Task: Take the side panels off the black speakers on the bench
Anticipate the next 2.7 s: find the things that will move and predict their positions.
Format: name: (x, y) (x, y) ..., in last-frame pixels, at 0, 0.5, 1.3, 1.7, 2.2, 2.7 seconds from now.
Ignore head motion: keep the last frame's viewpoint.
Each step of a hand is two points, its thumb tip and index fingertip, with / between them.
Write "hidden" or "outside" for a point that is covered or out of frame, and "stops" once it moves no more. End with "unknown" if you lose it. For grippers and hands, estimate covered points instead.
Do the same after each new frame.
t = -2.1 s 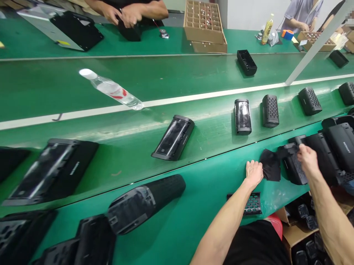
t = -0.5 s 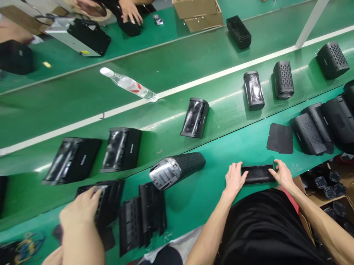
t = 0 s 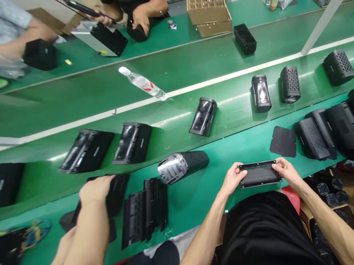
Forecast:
left hand: (247, 169)/(244, 167) (242, 169)/(242, 167) (240, 173)/(240, 166) (239, 172)/(239, 166) stops

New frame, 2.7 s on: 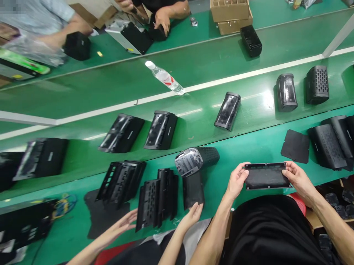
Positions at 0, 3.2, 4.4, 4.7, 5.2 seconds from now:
black perforated side panel: (267, 176) (249, 164) (259, 152) (255, 161) (270, 145)
black mesh fabric sheet: (267, 177) (249, 165) (259, 153) hidden hidden
black speaker body: (287, 92) (274, 102) (266, 158) (239, 200) (231, 205)
left hand: (250, 170)/(250, 165) (247, 163)/(248, 152) (241, 142)/(262, 139) (242, 148)/(269, 138) (246, 148)/(270, 144)
right hand: (281, 169)/(283, 167) (280, 106)/(286, 103) (284, 147)/(293, 125) (271, 159)/(285, 127) (268, 162)/(279, 132)

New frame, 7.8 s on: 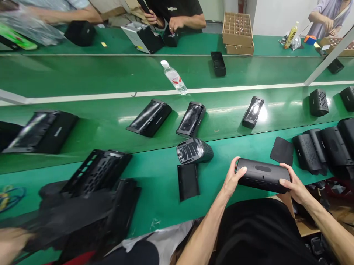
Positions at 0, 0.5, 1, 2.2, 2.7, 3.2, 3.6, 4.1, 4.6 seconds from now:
black perforated side panel: (263, 184) (265, 189) (268, 183) hidden (291, 103) stops
black speaker body: (263, 175) (264, 189) (267, 184) hidden (288, 105) stops
black perforated side panel: (188, 181) (188, 181) (188, 181) (189, 181) (215, 195) (235, 179) (236, 174) (242, 170) (250, 162)
black speaker body: (253, 112) (253, 112) (253, 112) (253, 112) (253, 112) (260, 114) (271, 117) (288, 165) (259, 172)
left hand: (244, 168)/(240, 158) (248, 171)/(246, 175) (253, 176)/(250, 168) (180, 179)/(175, 180) (203, 193)/(203, 195) (219, 180)/(222, 175) (217, 167)/(233, 161) (225, 161)/(245, 162) (236, 155)/(261, 150)
right hand: (281, 180)/(280, 166) (278, 180)/(279, 185) (282, 175)/(280, 183) unknown

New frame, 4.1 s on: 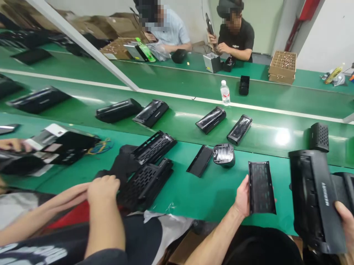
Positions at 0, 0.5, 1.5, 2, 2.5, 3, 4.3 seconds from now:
black perforated side panel: (262, 188) (272, 183) hidden hidden hidden hidden hidden
black speaker body: (315, 200) (283, 197) (278, 174) (296, 180) (310, 192) (292, 186) (282, 185)
left hand: (250, 173)/(269, 181) (263, 171)/(288, 174) (269, 164)/(272, 155) (277, 166)/(282, 148) (279, 176)/(285, 145) (257, 161)/(265, 157) (249, 181)/(248, 181)
right hand: (334, 200)/(312, 189) (290, 186)/(303, 162) (286, 195)/(319, 177) (301, 201)/(328, 186) (329, 217)/(345, 187) (301, 209)/(303, 175) (299, 186)/(295, 183)

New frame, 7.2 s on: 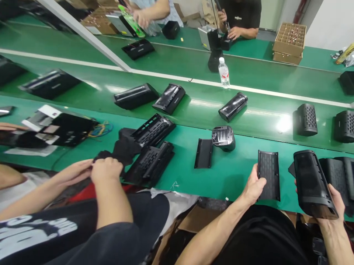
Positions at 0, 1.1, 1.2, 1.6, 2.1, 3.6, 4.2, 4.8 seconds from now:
black perforated side panel: (269, 175) (273, 181) (275, 181) (275, 181) (274, 181) (269, 172) (269, 169) hidden
black speaker body: (314, 184) (282, 155) (282, 155) (282, 155) (282, 155) (306, 179) (289, 174) (283, 173)
left hand: (267, 182)/(265, 167) (269, 186)/(271, 170) (270, 186)/(272, 171) (271, 188)/(272, 171) (272, 187)/(271, 170) (258, 160)/(273, 166) (264, 161)/(287, 167) (270, 157)/(292, 160)
right hand: (326, 186)/(313, 176) (279, 169)/(280, 163) (278, 168)/(277, 167) (279, 166)/(280, 172) (279, 166)/(280, 172) (314, 179)/(308, 174) (287, 170)/(304, 149) (283, 167)/(302, 146)

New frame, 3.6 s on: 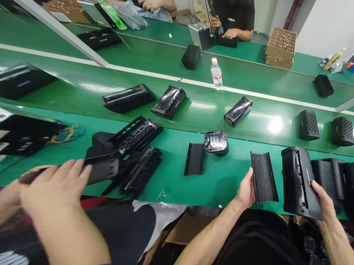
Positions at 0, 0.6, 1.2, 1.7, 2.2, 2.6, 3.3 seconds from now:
black speaker body: (300, 183) (285, 180) (279, 179) (291, 171) (305, 162) (326, 189) (295, 161)
left hand: (253, 166)/(268, 171) (260, 167)/(283, 173) (266, 163)/(287, 165) unknown
right hand: (308, 183)/(301, 177) (282, 176)/(298, 154) (278, 173)/(296, 151) (287, 179)/(307, 155) (299, 184)/(334, 171) (324, 214)/outside (301, 182)/(311, 150)

